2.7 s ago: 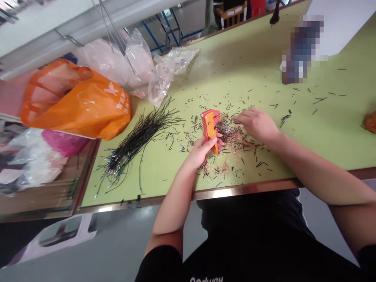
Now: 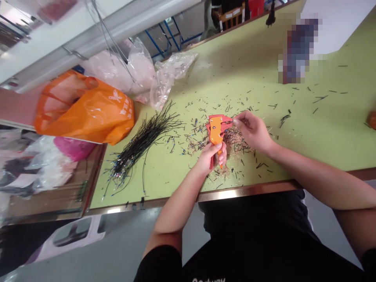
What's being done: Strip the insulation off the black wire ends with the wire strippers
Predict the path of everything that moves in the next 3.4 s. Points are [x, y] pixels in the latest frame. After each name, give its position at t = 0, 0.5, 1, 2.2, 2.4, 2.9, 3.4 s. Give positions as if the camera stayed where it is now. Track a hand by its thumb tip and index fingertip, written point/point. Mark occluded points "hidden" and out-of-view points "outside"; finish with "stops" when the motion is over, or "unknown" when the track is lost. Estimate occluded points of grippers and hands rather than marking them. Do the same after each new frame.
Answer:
orange and red wire stripper: [216, 136] [210, 139] [217, 139] [218, 139] [214, 136] [210, 135] [207, 130]
short black wire piece: [229, 121] [226, 125] [224, 136] [226, 135] [225, 132] [228, 128] hidden
left hand: [221, 144]/[220, 153] [211, 148]/[224, 155] [215, 148]/[229, 155] [225, 146]/[222, 158] [217, 143]/[224, 152] [213, 144]/[225, 143] [212, 140]/[220, 135]
right hand: [234, 119]/[236, 122] [227, 131]/[226, 136] [224, 135]/[221, 139] [223, 136]/[218, 135] [224, 132]/[223, 132] [229, 130]/[228, 129] [243, 114]/[238, 111]

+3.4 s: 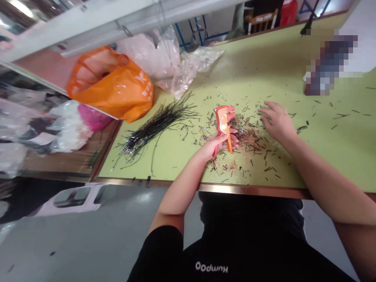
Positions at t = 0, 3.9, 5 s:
orange and red wire stripper: [224, 125] hidden [280, 88]

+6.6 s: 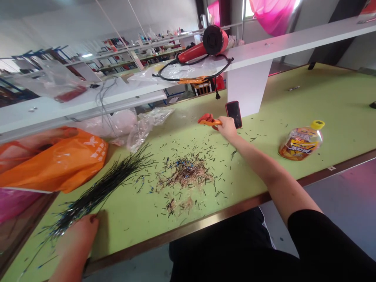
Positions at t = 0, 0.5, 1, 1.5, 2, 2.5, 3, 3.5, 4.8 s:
orange and red wire stripper: [210, 121] [179, 156] [172, 161] [174, 159] stops
left hand: [98, 216]/[96, 222] [187, 161]/[192, 156] [179, 159]/[186, 161] [183, 159]/[188, 162] [184, 160]/[187, 162] stops
right hand: [218, 127]/[217, 127] [187, 164]/[187, 164] unknown

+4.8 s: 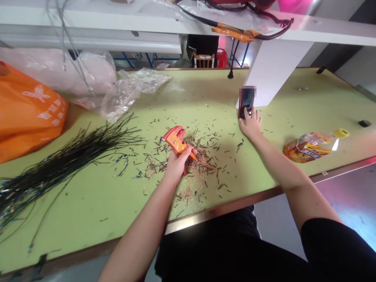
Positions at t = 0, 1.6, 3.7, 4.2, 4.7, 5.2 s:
orange and red wire stripper: [178, 144] [176, 145] [208, 132] [206, 134] [207, 136] [209, 142]
long black wire: hidden hidden outside [3, 223] [90, 194] [143, 177]
left hand: [194, 146]/[191, 148] [190, 143]/[190, 141] outside unknown
right hand: [240, 119]/[246, 108] [189, 172]/[180, 145] [201, 142]/[201, 147] [200, 144]/[201, 147] [202, 146]/[200, 150] [212, 148]/[207, 160]

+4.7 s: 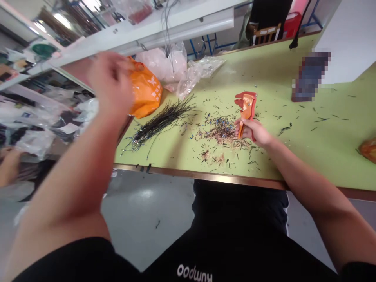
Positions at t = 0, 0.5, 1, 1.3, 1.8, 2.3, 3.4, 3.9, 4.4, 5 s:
orange and red wire stripper: [247, 110] [248, 114] [240, 121] [238, 120] [237, 119] [277, 93] [238, 120] [239, 121] [273, 97] [250, 113]
long black wire: [169, 136] [195, 134] [190, 137] [190, 135] [190, 136] hidden [189, 136] stops
right hand: [240, 119]/[238, 125] [248, 119]/[242, 133] [239, 124]/[238, 140] [236, 122]/[238, 140] [240, 125]/[235, 142] [271, 100]/[258, 117] [235, 125]/[239, 141] [239, 127]/[236, 143] [266, 107]/[256, 118] [244, 124]/[234, 130]

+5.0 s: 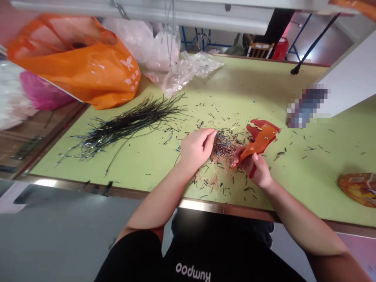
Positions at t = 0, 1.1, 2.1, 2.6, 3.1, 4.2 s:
orange and red wire stripper: [260, 142] [252, 149] stops
long black wire: [178, 157] [185, 163] stops
left hand: [214, 133]/[215, 133] [230, 152]/[232, 152] [228, 149]/[230, 150] [229, 152]/[233, 153] stops
right hand: [254, 154]/[237, 155] [252, 159]/[235, 156] [245, 159]/[234, 155] [249, 156]/[235, 161] [249, 157]/[239, 168] [255, 158]/[233, 162]

